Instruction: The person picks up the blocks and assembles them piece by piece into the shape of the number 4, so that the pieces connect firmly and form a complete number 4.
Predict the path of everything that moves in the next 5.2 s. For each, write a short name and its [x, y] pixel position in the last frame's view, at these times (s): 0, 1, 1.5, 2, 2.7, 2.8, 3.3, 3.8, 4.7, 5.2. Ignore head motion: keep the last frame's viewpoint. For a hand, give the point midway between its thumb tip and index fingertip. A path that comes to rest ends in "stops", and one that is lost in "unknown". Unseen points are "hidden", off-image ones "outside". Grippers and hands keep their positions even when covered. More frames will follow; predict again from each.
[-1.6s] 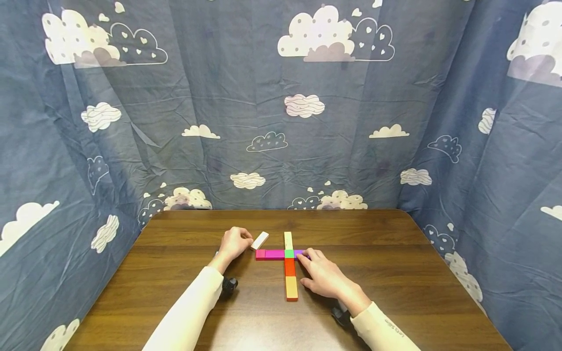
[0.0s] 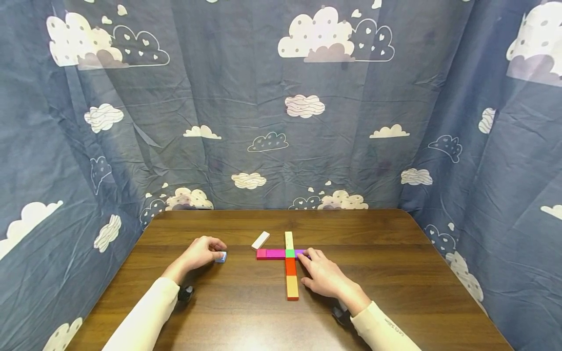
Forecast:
light blue square block: [221, 256] [221, 256] [222, 256] [224, 253] [234, 240] [237, 239] [251, 230] [265, 228] [271, 227] [271, 231]
left hand: [234, 251] [232, 255] [233, 256] [234, 250] [244, 237] [246, 235] [258, 227] [272, 224] [278, 223] [277, 226]

